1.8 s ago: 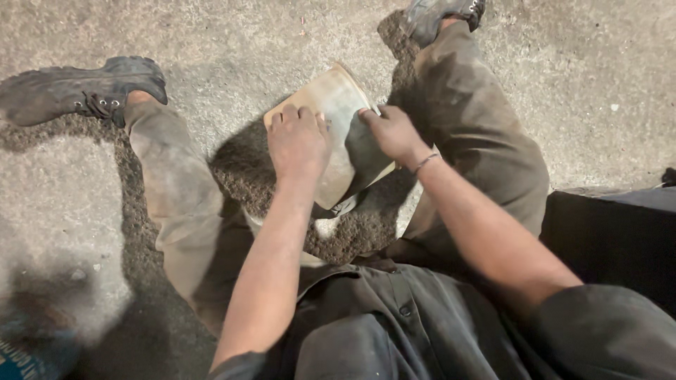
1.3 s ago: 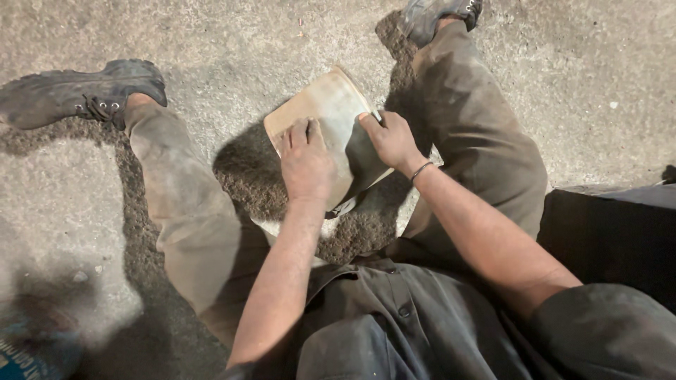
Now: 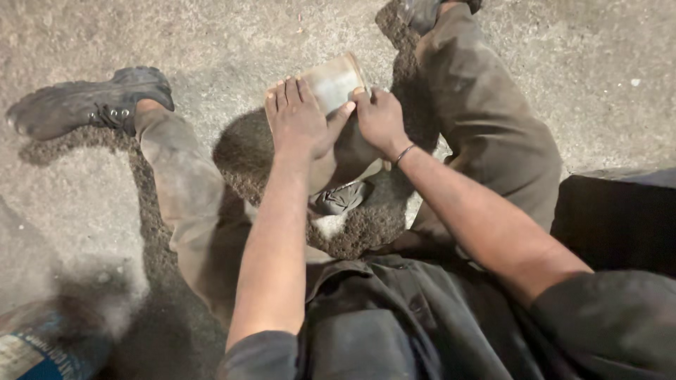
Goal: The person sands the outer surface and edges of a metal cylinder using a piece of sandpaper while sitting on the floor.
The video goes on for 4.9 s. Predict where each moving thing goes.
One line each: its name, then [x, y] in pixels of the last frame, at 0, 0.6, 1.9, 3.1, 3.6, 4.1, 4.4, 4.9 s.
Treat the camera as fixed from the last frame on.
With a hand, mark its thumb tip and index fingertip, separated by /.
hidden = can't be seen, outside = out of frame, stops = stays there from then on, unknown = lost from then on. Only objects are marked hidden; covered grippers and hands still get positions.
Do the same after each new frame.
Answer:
metal cylinder: [330, 121] [328, 147] [327, 136] [331, 140] [334, 137] [334, 144] [337, 149] [336, 144]
folded gray sandpaper: hidden hidden [303, 158] hidden [314, 152] [324, 168] hidden hidden
left hand: [349, 106]/[296, 76] [341, 104]/[298, 91] [364, 194]/[314, 151] [375, 176]/[324, 126] [371, 195]/[323, 143] [385, 206]/[346, 155] [356, 128]/[309, 99] [364, 133]/[314, 98]
right hand: [355, 91]/[359, 101] [364, 123]/[369, 131] [371, 125]/[372, 132] [376, 129]/[376, 134] [381, 132]/[379, 136] [382, 132]/[380, 141] [379, 126]/[380, 133] [374, 118]/[373, 127]

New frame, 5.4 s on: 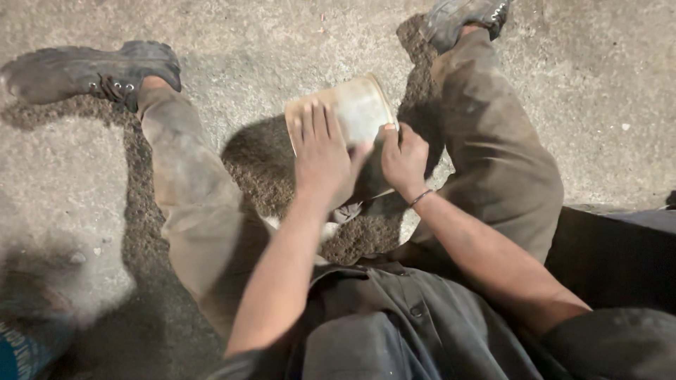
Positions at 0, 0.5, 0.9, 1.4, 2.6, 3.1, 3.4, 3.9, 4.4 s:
metal cylinder: [343, 139] [342, 134] [350, 143] [328, 140] [329, 146] [326, 151] [322, 154] [326, 156] [318, 154]
folded gray sandpaper: hidden [327, 146] [320, 154] [312, 164] [413, 128] [392, 134] [393, 130] [398, 118] [368, 127]
left hand: [367, 143]/[324, 105] [384, 192]/[348, 137] [377, 181]/[331, 114] [369, 184]/[307, 147] [341, 91]/[316, 119] [303, 97]/[291, 120] [305, 96]/[294, 112] [301, 99]/[291, 119] [326, 115]/[309, 107]
right hand: [390, 124]/[388, 126] [389, 124]/[385, 131] [396, 134]/[395, 136] [343, 98]/[348, 85] [415, 138]/[431, 141] [377, 175]/[380, 167] [376, 156]/[383, 135] [400, 119]/[401, 120] [377, 140]/[396, 144]

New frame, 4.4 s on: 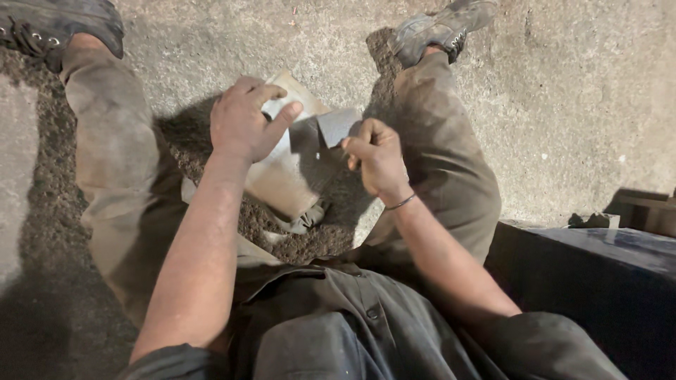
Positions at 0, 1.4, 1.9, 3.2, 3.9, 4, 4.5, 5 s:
metal cylinder: [285, 148] [276, 159] [283, 160] [296, 141] [291, 145] [288, 145] [282, 143] [285, 135]
folded gray sandpaper: [339, 127] [228, 97] [214, 110] [291, 70] [293, 82] [288, 88] [302, 89] [302, 184]
left hand: [298, 109]/[280, 99] [217, 100]/[215, 114] [203, 114]/[203, 134] [279, 61]/[279, 77] [284, 76]/[277, 84] [276, 83]/[275, 87] [269, 106]/[263, 112] [271, 80]/[258, 85]
right hand: [347, 140]/[364, 146] [320, 118]/[323, 98] [357, 113]/[369, 109] [264, 191]/[251, 138] [355, 215]/[359, 215] [369, 176]/[371, 176] [298, 96]/[299, 86] [309, 220]/[290, 191]

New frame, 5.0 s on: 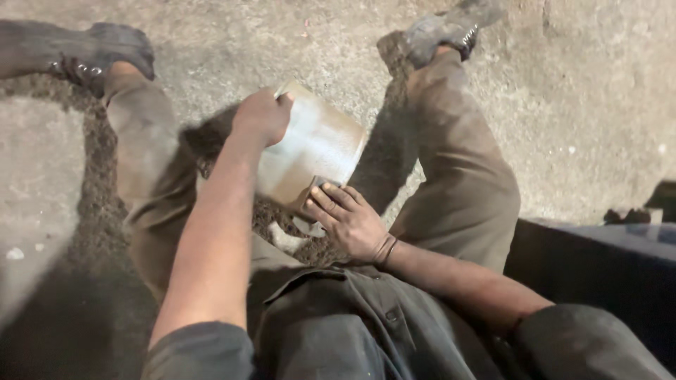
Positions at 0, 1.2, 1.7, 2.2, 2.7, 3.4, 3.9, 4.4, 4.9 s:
folded gray sandpaper: [321, 194] [319, 156] [326, 170] [340, 167] [342, 167] [309, 125] [319, 128] [326, 134] [327, 153]
left hand: [290, 97]/[278, 102] [295, 79]/[284, 86] [291, 74]/[281, 85] [284, 79]/[278, 102] [286, 80]/[276, 96] [286, 77]/[276, 91] [288, 76]/[275, 90] [286, 73]/[275, 89] [285, 70]/[277, 86]
right hand: [328, 230]/[310, 201] [311, 217]/[311, 157] [315, 225]/[312, 171] [323, 229]/[329, 171] [327, 230]/[328, 170] [295, 188]/[306, 123] [302, 185]/[310, 122] [313, 200]/[318, 135] [317, 221]/[316, 161]

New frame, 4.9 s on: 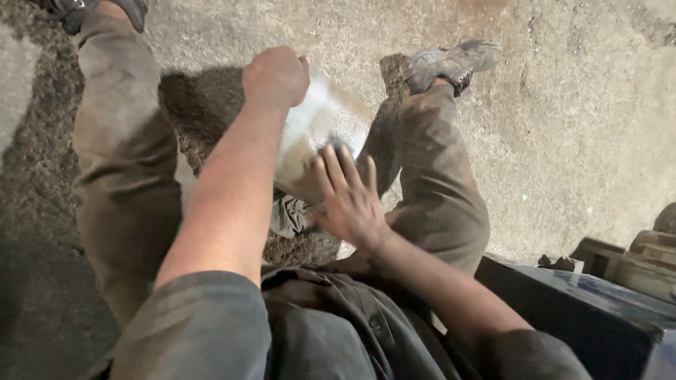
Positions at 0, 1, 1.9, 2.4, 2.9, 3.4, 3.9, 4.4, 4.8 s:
folded gray sandpaper: [333, 151] [330, 178] [321, 175] [320, 157] [325, 135] [323, 118] [317, 121] [327, 134] [326, 123]
right hand: [308, 219]/[321, 157] [313, 239]/[314, 178] [302, 233]/[307, 179] [295, 211]/[310, 163] [295, 187]/[327, 130] [293, 155]/[334, 101] [291, 156]/[329, 101] [301, 170]/[337, 113] [301, 164]/[335, 110]

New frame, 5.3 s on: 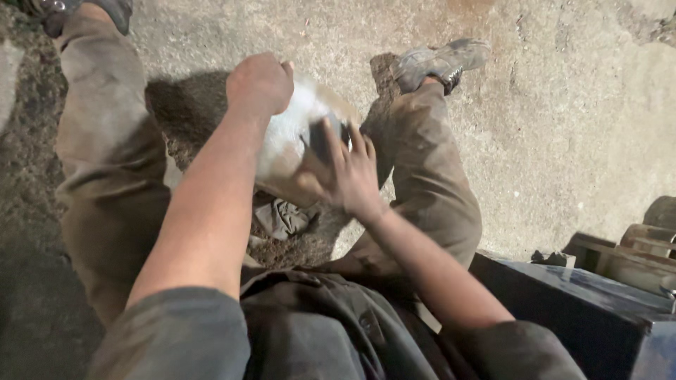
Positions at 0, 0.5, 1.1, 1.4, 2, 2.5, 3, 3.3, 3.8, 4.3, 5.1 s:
folded gray sandpaper: [325, 137] [334, 145] [334, 125] [324, 147] [327, 117] [317, 139] [306, 158] [299, 146] [304, 173] [303, 175] [310, 175]
left hand: [288, 63]/[273, 76] [290, 64]/[272, 75] [288, 78]/[267, 85] [291, 69]/[272, 72] [286, 72]/[271, 78] [273, 66]/[274, 72] [269, 66]/[271, 77] [274, 67]/[272, 73] stops
right hand: [301, 177]/[331, 118] [303, 193]/[337, 132] [303, 154]/[332, 100] [298, 191]/[320, 144] [312, 125]/[327, 104] [299, 142]/[322, 134] [298, 146]/[308, 135] [279, 153]/[300, 142] [286, 160]/[309, 151] [288, 163]/[310, 156] [292, 169]/[318, 145]

